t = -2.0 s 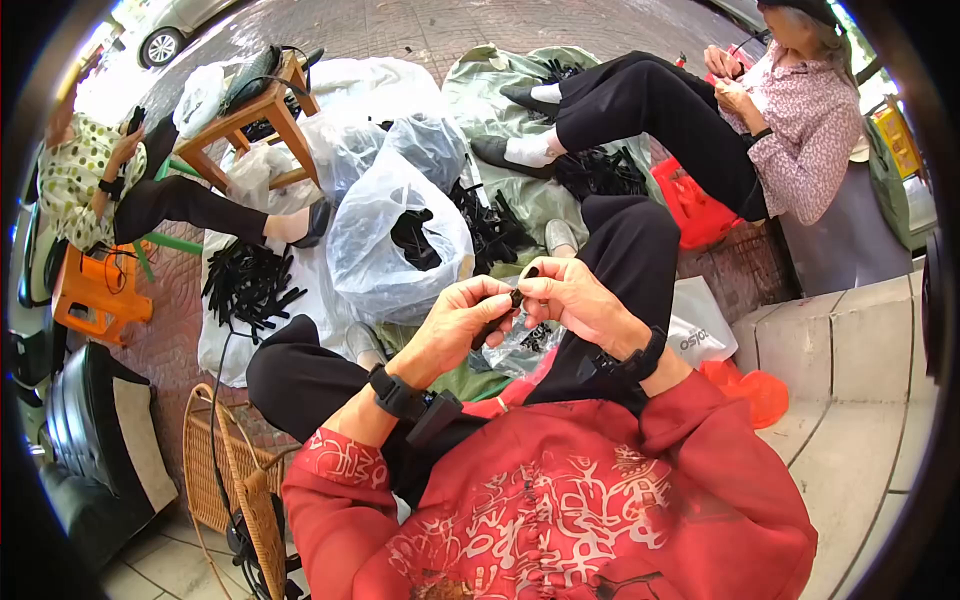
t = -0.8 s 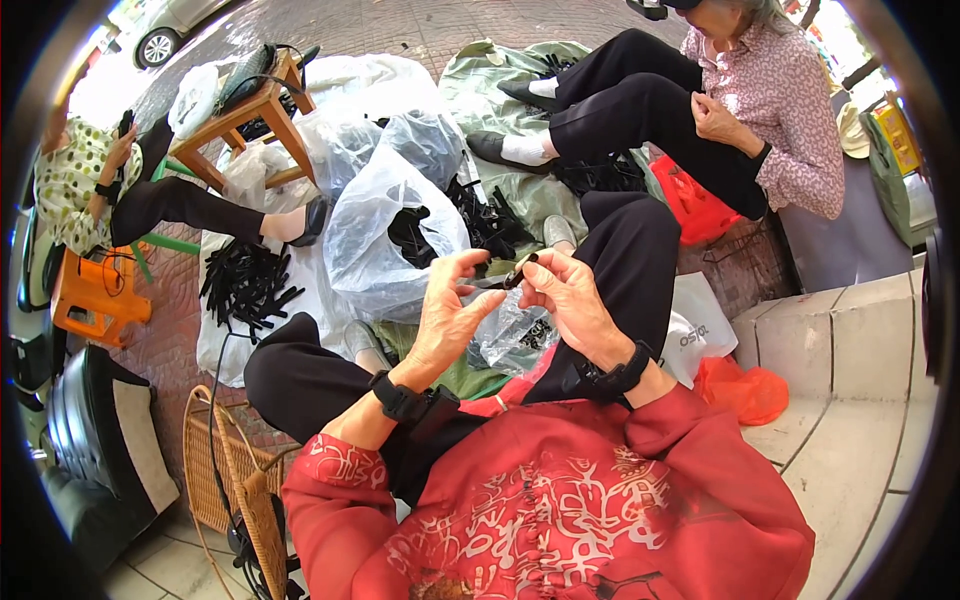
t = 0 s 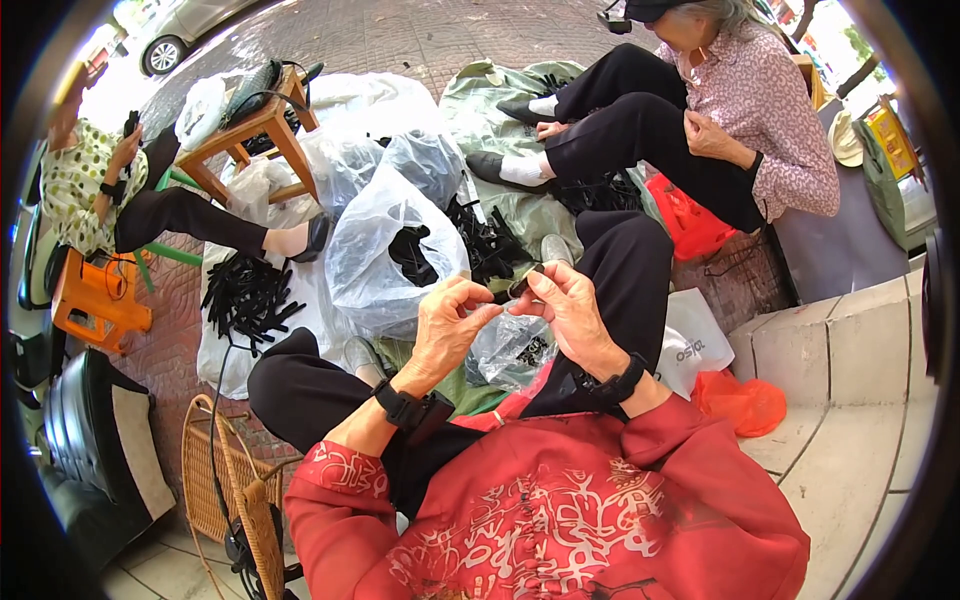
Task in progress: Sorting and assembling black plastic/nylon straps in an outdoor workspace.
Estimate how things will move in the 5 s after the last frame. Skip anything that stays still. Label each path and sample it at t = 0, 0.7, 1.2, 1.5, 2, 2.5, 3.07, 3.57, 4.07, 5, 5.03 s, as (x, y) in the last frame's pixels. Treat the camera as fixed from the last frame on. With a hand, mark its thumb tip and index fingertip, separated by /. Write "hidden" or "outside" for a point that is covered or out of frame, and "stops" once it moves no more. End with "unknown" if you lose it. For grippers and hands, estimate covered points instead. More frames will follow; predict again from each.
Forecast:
black strap with buckle: (509, 292) (510, 301) (519, 309) (518, 312) (503, 311) (500, 294) (497, 301) (500, 309) (503, 307) (508, 301) (507, 300)
left hand: (495, 308)/(484, 298) (503, 309)/(500, 312) (504, 319)/(506, 319) (500, 323)/(506, 318) (500, 299)/(507, 307) (494, 301)/(491, 307) (504, 317)/(512, 313) (512, 326)/(512, 312) (507, 316)/(506, 302) (499, 304)/(508, 296) (499, 304)/(508, 296)
right hand: (538, 274)/(531, 280) (514, 307)/(504, 290) (520, 323)/(504, 309) (519, 324)/(504, 311) (509, 318)/(491, 300) (532, 282)/(517, 280) (523, 285)/(520, 299) (514, 301)/(513, 298) (521, 303)/(521, 291) stops

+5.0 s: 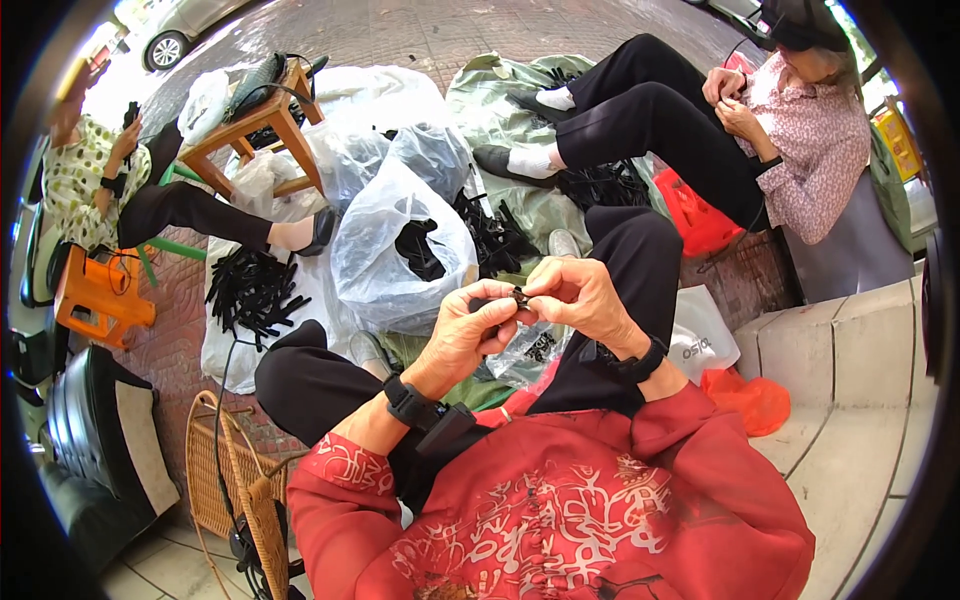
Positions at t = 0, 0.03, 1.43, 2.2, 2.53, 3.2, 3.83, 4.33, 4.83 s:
black strap with buckle: (518, 298) (517, 297) (543, 324) (495, 288) (507, 293) (513, 296) (515, 296) (512, 314) (514, 315)
left hand: (508, 301)/(518, 293) (508, 301)/(518, 293) (536, 325)/(535, 324) (508, 298)/(486, 259) (511, 303)/(500, 285) (505, 294)/(501, 288) (523, 307)/(521, 282) (519, 321)/(511, 312) (518, 322)/(517, 308)
right hand: (534, 303)/(531, 294) (534, 303)/(531, 294) (550, 335)/(543, 315) (516, 301)/(519, 293) (523, 293)/(521, 289) (529, 288)/(508, 283) (515, 312)/(525, 302) (514, 327)/(524, 312) (529, 316)/(527, 313)

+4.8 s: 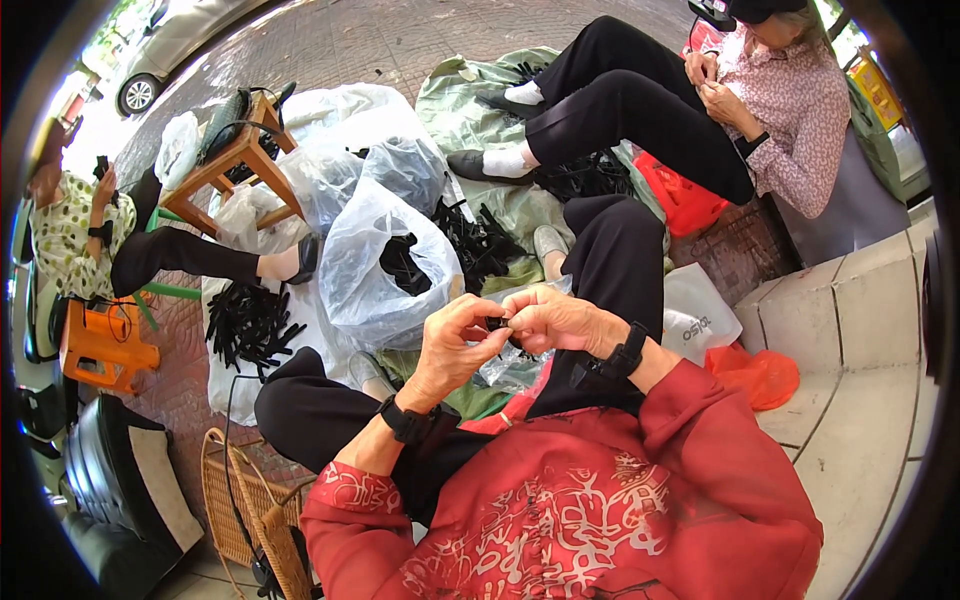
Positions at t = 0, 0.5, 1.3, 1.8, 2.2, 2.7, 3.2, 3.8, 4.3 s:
left hand: (501, 329)/(499, 316) (505, 346)/(500, 334) (502, 345)/(500, 328) (498, 341)/(508, 336) (493, 334)/(504, 329) (492, 328)/(501, 320) (500, 329)/(518, 329) (491, 318)/(503, 320) (497, 327)/(505, 326)
right hand: (511, 322)/(509, 320) (529, 330)/(521, 326) (520, 306)/(522, 312) (529, 292)/(535, 300) (514, 289)/(508, 293) (511, 301)/(506, 312) (523, 286)/(521, 310) (517, 284)/(513, 305) (502, 312)/(517, 311)

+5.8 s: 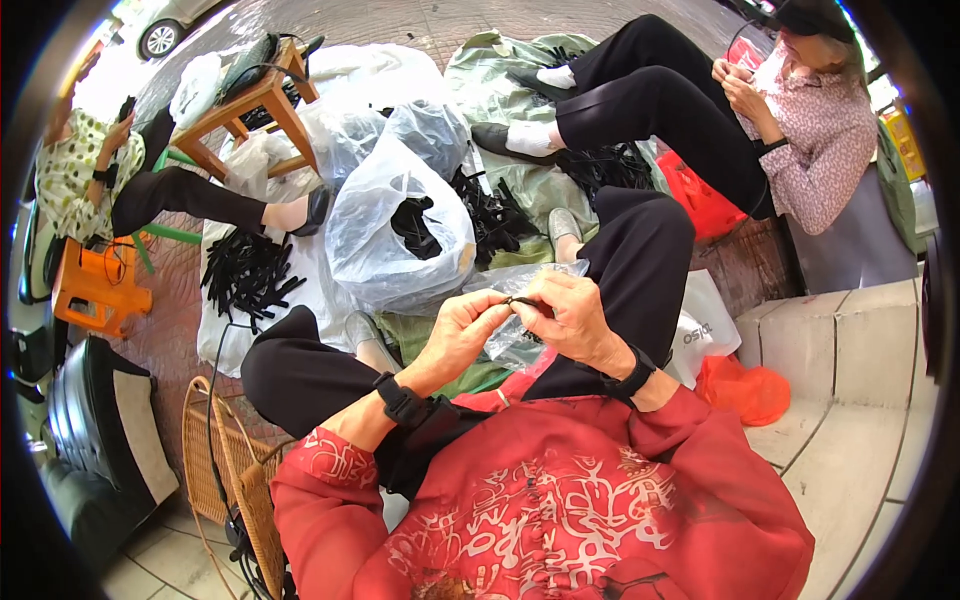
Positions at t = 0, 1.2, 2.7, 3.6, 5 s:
black strap with buckle: (519, 301) (497, 228) hidden hidden hidden
black strap: hidden hidden (424, 234) (499, 278) (478, 269)
left hand: (510, 305)/(519, 304) (423, 273)/(426, 270) (393, 255)/(391, 260) (465, 274)/(467, 270) (480, 267)/(482, 271)
right hand: (522, 300)/(529, 297) (512, 228)/(517, 236) (513, 319)/(514, 318) (544, 250)/(532, 254) (492, 283)/(484, 279)

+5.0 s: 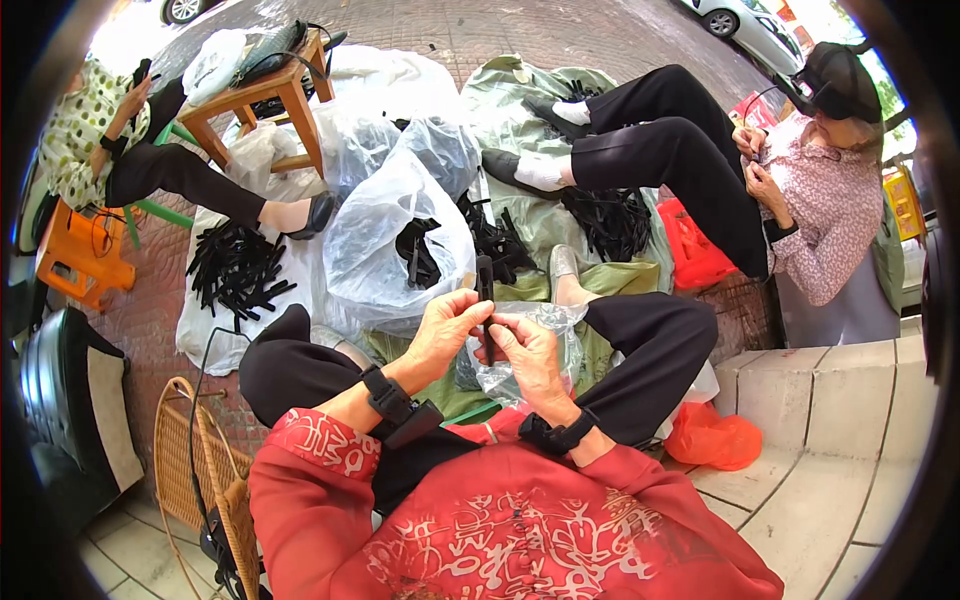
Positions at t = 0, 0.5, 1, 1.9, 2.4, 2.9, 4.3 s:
black strap: (486, 307) (491, 319) (497, 326) (494, 338) (489, 336) (484, 335) (494, 340)
small metal buckle: hidden (551, 310) (547, 291) (520, 296) (519, 297) (509, 316) (505, 335)
left hand: (489, 306)/(489, 309) (495, 328)/(493, 293) (496, 331)/(504, 302) (496, 336)/(500, 323) (493, 331)/(498, 320) (488, 327)/(498, 324) (491, 342)/(493, 347)
right hand: (499, 323)/(490, 317) (557, 302)/(538, 291) (554, 293)/(548, 278) (531, 298)/(524, 284) (532, 295)/(522, 286) (522, 316)/(510, 300) (516, 335)/(511, 319)

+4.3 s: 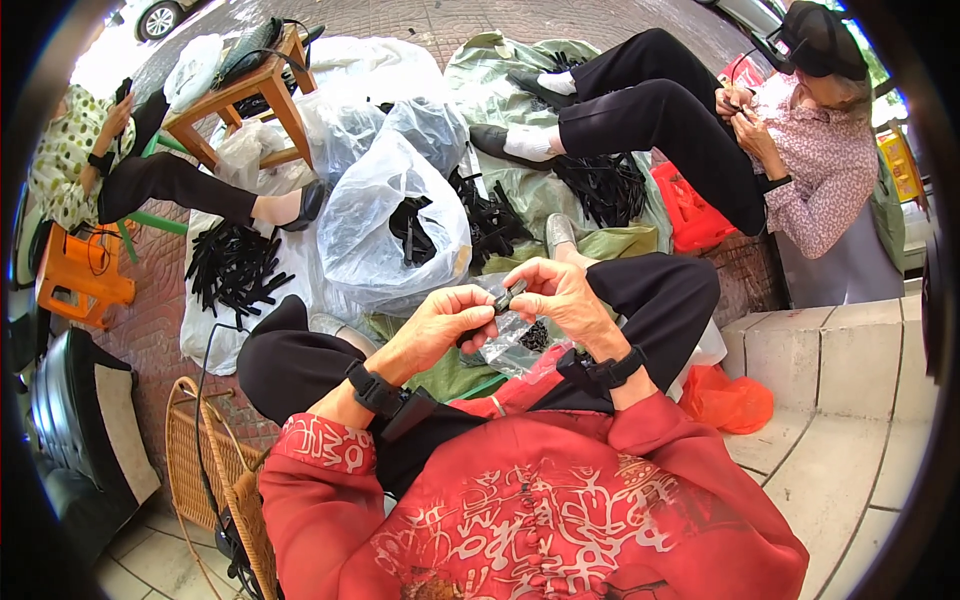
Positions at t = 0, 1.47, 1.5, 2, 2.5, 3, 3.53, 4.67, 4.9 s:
black strap: (492, 307) (505, 303) (505, 305) (510, 320) (511, 323) (517, 322) (522, 324) stops
small metal buckle: (502, 301) hidden hidden (499, 322) (500, 323) (508, 325) (518, 326) (518, 331) (515, 333)
left hand: (489, 309)/(491, 315) (497, 299)/(485, 305) (495, 300)/(484, 307) (490, 321)/(493, 322) (492, 325)/(495, 331) (495, 328)/(499, 329) (496, 331)/(502, 331) (490, 346)/(494, 335) (502, 340)/(506, 334)
right hand: (514, 300)/(508, 284) (499, 317)/(503, 297) (500, 318)/(503, 297) (504, 333)/(502, 308) (507, 332)/(501, 315) (516, 333)/(508, 317) (522, 336)/(515, 316) (530, 343)/(522, 317) (528, 344)/(518, 319)

